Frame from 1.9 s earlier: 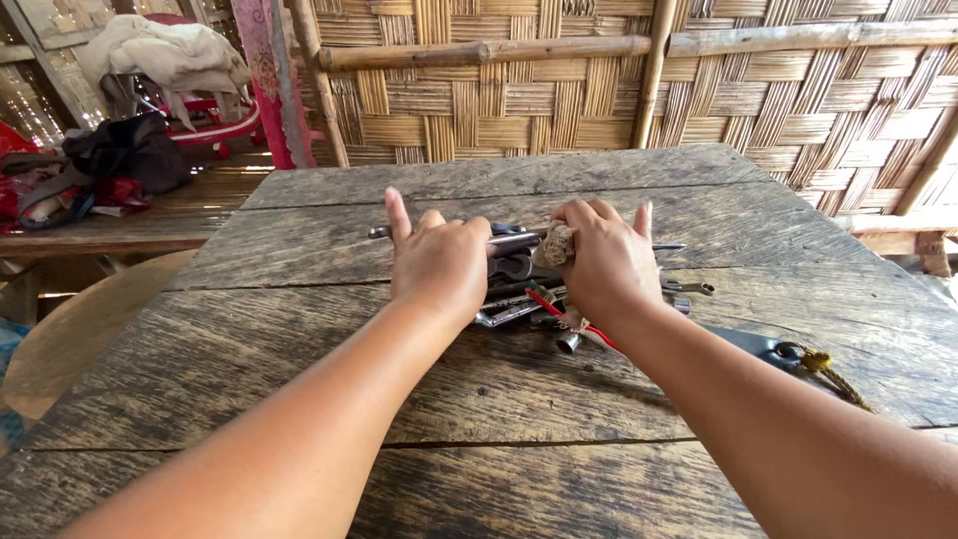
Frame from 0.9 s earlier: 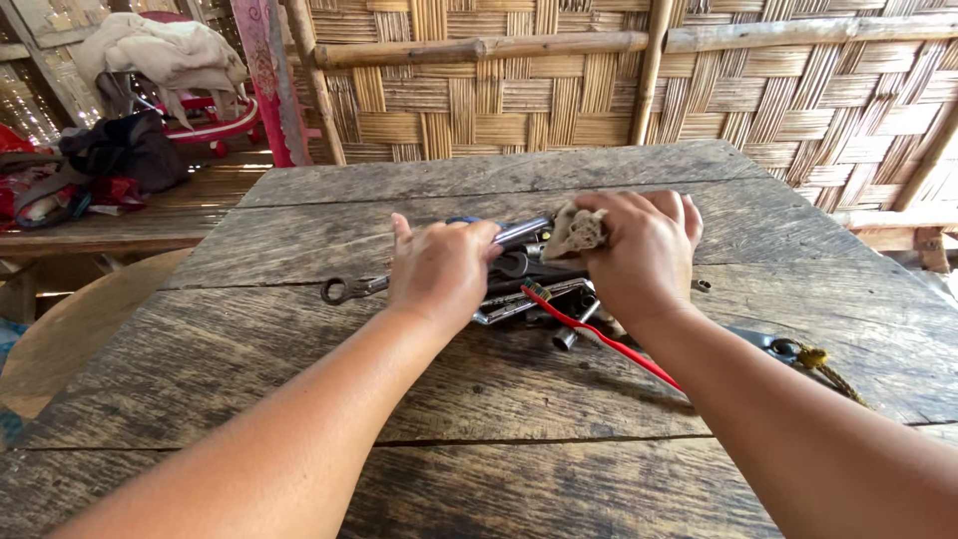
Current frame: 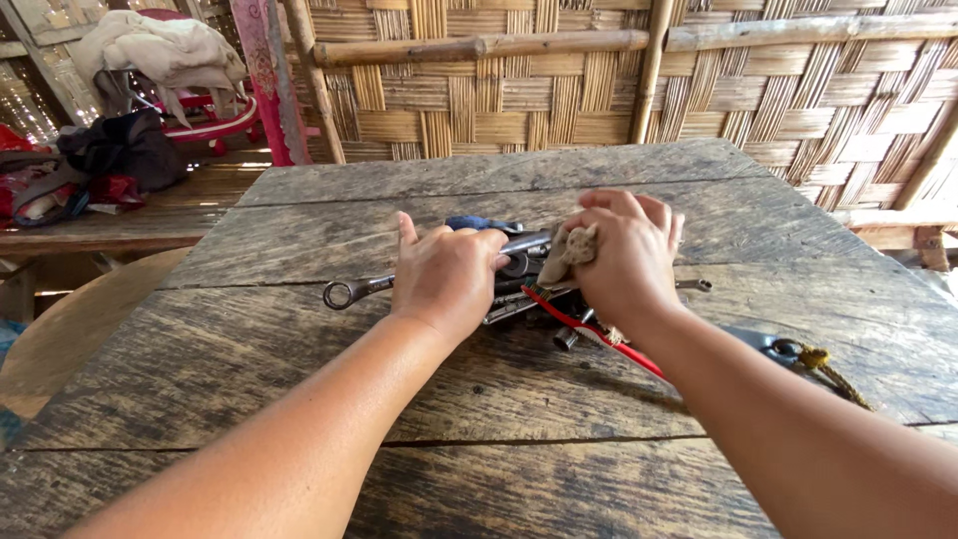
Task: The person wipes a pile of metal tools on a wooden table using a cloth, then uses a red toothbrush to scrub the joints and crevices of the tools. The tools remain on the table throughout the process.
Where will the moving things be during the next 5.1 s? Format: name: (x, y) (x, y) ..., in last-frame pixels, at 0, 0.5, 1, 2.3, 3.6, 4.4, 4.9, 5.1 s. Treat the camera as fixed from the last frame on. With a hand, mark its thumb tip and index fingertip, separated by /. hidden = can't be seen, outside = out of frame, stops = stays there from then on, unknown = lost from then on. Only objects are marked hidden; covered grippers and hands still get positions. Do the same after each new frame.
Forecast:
long offset ring wrench: (491, 250) (490, 259) (496, 261) (507, 230) (518, 234) (522, 242) (517, 247) (511, 249)
dirty beige rag: (570, 253) (557, 271) (538, 276) (527, 257) (554, 256) (574, 250) (558, 264) (516, 280)
left hand: (498, 252)/(495, 271) (489, 266)/(492, 262) (480, 259)/(493, 271) (493, 238)/(493, 224) (495, 239)/(495, 237) (494, 252)/(496, 263) (488, 248)/(485, 262) (486, 247)/(493, 263)
right hand: (571, 267)/(571, 236) (538, 288)/(533, 219) (551, 286)/(529, 236) (553, 276)/(526, 212) (599, 268)/(564, 206) (582, 252)/(577, 215) (599, 271)/(582, 208) (549, 286)/(524, 214)

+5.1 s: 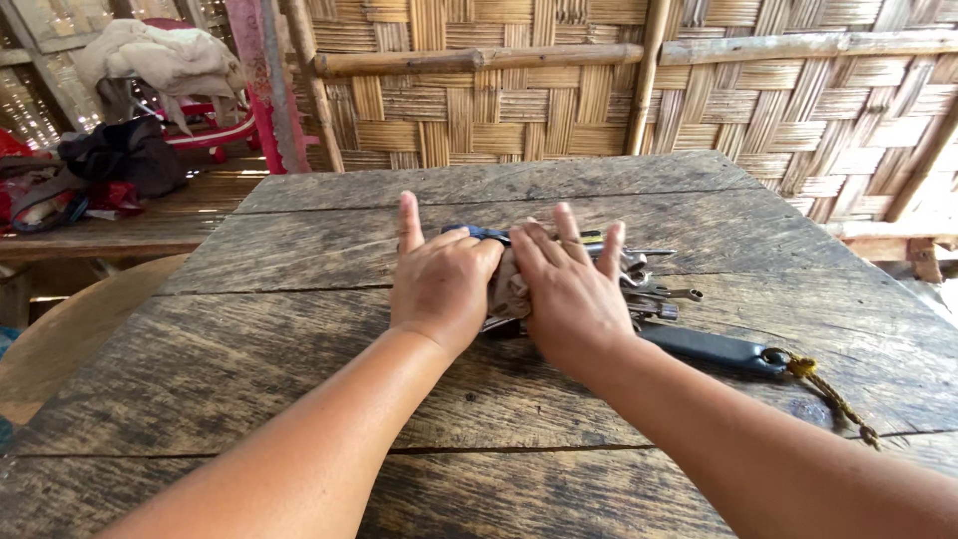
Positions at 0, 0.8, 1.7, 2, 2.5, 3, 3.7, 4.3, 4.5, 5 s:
dirty beige rag: (510, 286) (567, 267) (546, 283) (540, 280) (522, 284) (542, 280) (550, 281) (523, 296) (547, 289) (524, 293)
left hand: (481, 253)/(488, 269) (487, 248)/(490, 269) (494, 259)/(483, 280) (481, 253)/(486, 277) (473, 252)/(482, 278) (488, 261)/(484, 277) (486, 264)/(482, 269) (484, 270)/(483, 290) (481, 273)/(474, 280) (508, 269)/(489, 289)
right hand: (544, 292)/(519, 220) (601, 266)/(575, 242) (552, 305)/(565, 227) (573, 302)/(553, 219) (553, 300)/(524, 214) (574, 304)/(557, 221) (589, 286)/(558, 250) (551, 301)/(522, 241) (586, 293)/(548, 251) (562, 287)/(522, 226)

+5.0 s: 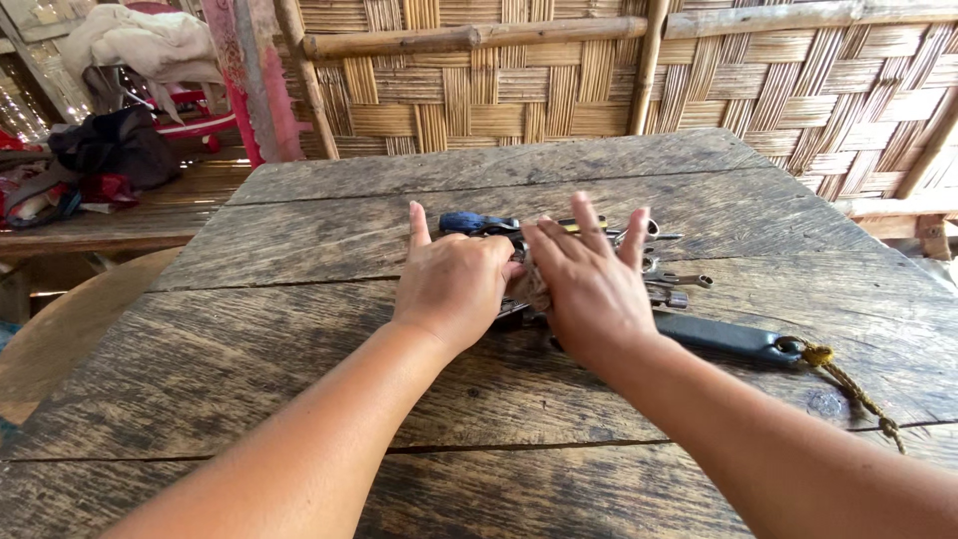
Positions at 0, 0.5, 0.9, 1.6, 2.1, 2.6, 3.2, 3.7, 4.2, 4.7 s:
long offset ring wrench: (519, 252) (518, 241) (492, 246) (479, 243) (494, 250) (504, 245) (505, 251) (510, 249) (498, 255) (495, 247)
dirty beige rag: (530, 284) (568, 262) (555, 255) (604, 248) (572, 262) (613, 239) (574, 230) (583, 235) (540, 259) (595, 224)
left hand: (513, 261)/(494, 282) (505, 244)/(485, 262) (478, 235)/(496, 259) (477, 237)/(498, 260) (494, 248)/(493, 274) (474, 262)/(454, 281) (461, 246)/(474, 276) (491, 256)/(478, 273) (466, 254)/(472, 286) (454, 250)/(462, 280)
right hand: (570, 277)/(528, 215) (594, 262)/(576, 244) (575, 271)/(553, 218) (608, 214)/(604, 202) (576, 286)/(564, 244) (635, 248)/(602, 218) (579, 239)/(582, 200) (619, 257)/(588, 200) (587, 276)/(531, 213) (598, 226)/(592, 180)

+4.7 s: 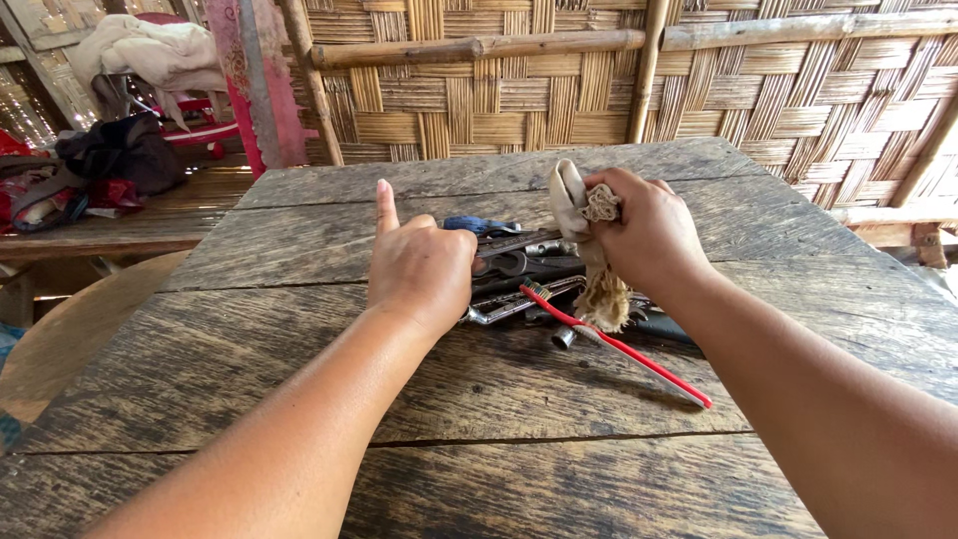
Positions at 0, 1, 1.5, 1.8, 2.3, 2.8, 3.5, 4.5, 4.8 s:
long offset ring wrench: (491, 249) (480, 247) (480, 244) (475, 242) (468, 239) (491, 245) (502, 240) (526, 224) (529, 223)
dirty beige rag: (587, 228) (543, 292) (546, 285) (519, 286) (522, 270) (521, 227) (508, 248) (591, 208) (537, 227)
left hand: (451, 252)/(458, 281) (453, 259)/(441, 274) (453, 254)/(442, 278) (451, 255)/(442, 271) (442, 249)/(434, 269) (462, 245)/(468, 273) (479, 239)/(474, 268) (514, 226)/(502, 231) (516, 226)/(498, 227)
right hand: (590, 230)/(584, 185) (578, 356)/(558, 269) (580, 291)/(570, 280) (536, 288)/(538, 271) (542, 293)/(523, 236) (518, 250)/(529, 203) (530, 264)/(508, 227) (617, 234)/(607, 181) (552, 245)/(548, 175)

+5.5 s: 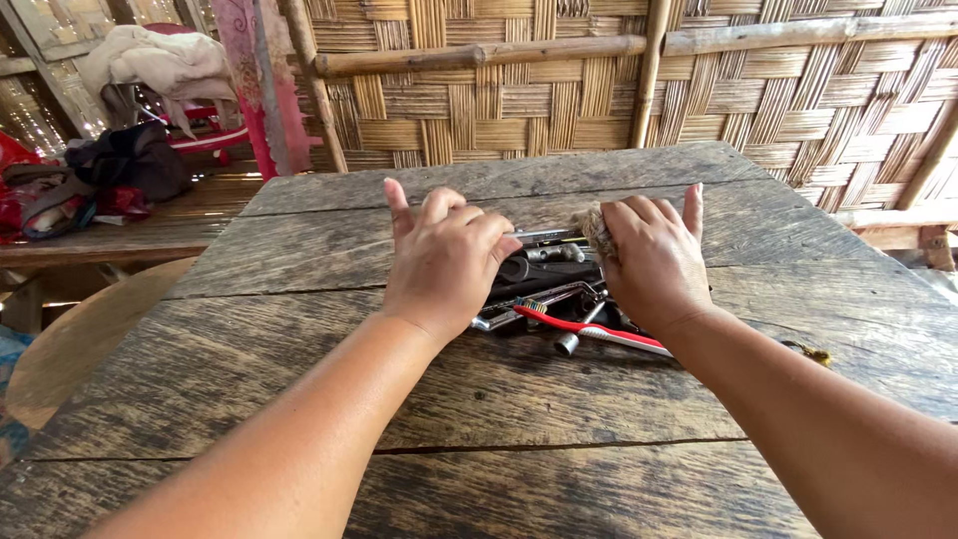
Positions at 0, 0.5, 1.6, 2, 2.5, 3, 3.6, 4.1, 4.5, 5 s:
long offset ring wrench: (536, 235) (562, 206) (522, 249) (498, 254) (522, 244) (515, 237) (540, 269) (508, 270) (489, 242) (516, 241)
dirty beige rag: (597, 232) (540, 224) (538, 232) (537, 259) (596, 232) (573, 244) (582, 237) (605, 183) (527, 229) (593, 233)
left hand: (516, 250)/(503, 243) (514, 213)/(514, 219) (497, 230)/(514, 218) (484, 236)/(503, 248) (476, 242)/(478, 267) (483, 223)/(479, 247) (515, 275)/(589, 261) (501, 249)/(499, 254) (491, 237)/(507, 242) (478, 253)/(462, 270)
right hand: (605, 256)/(605, 211) (561, 232)/(556, 171) (570, 249)/(559, 215) (544, 285)/(548, 273) (603, 254)/(609, 217) (580, 267)/(589, 260) (589, 254)/(566, 221) (587, 210)/(596, 149) (545, 259)/(530, 193) (595, 236)/(592, 207)

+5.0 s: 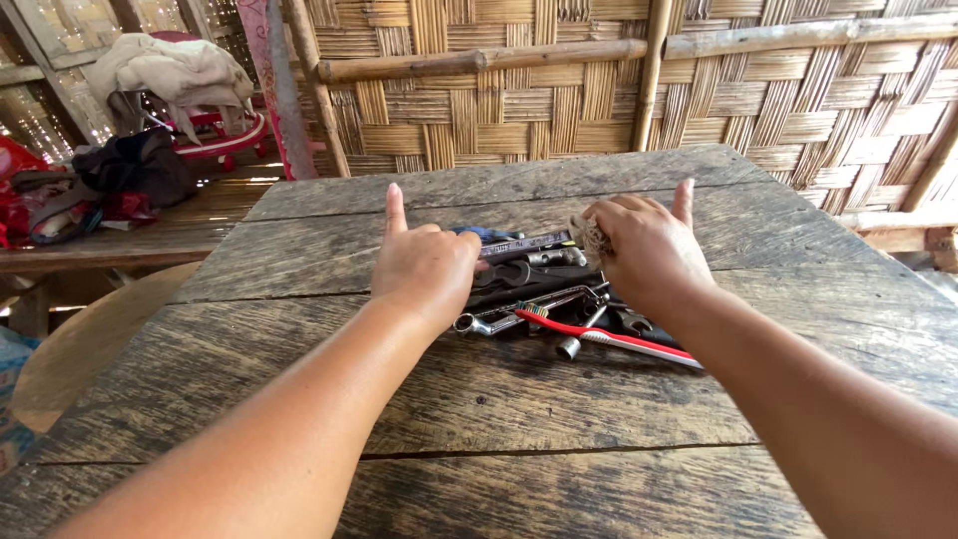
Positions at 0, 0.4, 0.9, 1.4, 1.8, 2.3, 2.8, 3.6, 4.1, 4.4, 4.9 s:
long offset ring wrench: (512, 247) (512, 252) (507, 259) (527, 257) (537, 245) (473, 261) (331, 322) (277, 370) (286, 368) (299, 358) (352, 340)
dirty beige rag: (588, 238) (515, 264) (510, 277) (586, 252) (537, 271) (543, 277) (406, 316) (331, 364) (339, 362) (362, 363) (431, 353)
left hand: (474, 259)/(459, 276) (473, 253)/(475, 268) (474, 269)/(485, 282) (491, 259)/(489, 284) (504, 250)/(513, 264) (427, 270)/(441, 285) (294, 337)/(318, 334) (234, 391)/(265, 361) (253, 395)/(277, 352) (271, 383)/(297, 378) (391, 354)/(369, 313)
right hand: (591, 241)/(587, 213) (555, 268)/(524, 233) (537, 278)/(516, 243) (598, 260)/(585, 232) (539, 261)/(527, 217) (566, 289)/(541, 232) (431, 322)/(389, 272) (366, 358)/(321, 328) (376, 356)/(328, 326) (398, 354)/(354, 324) (465, 367)/(421, 310)

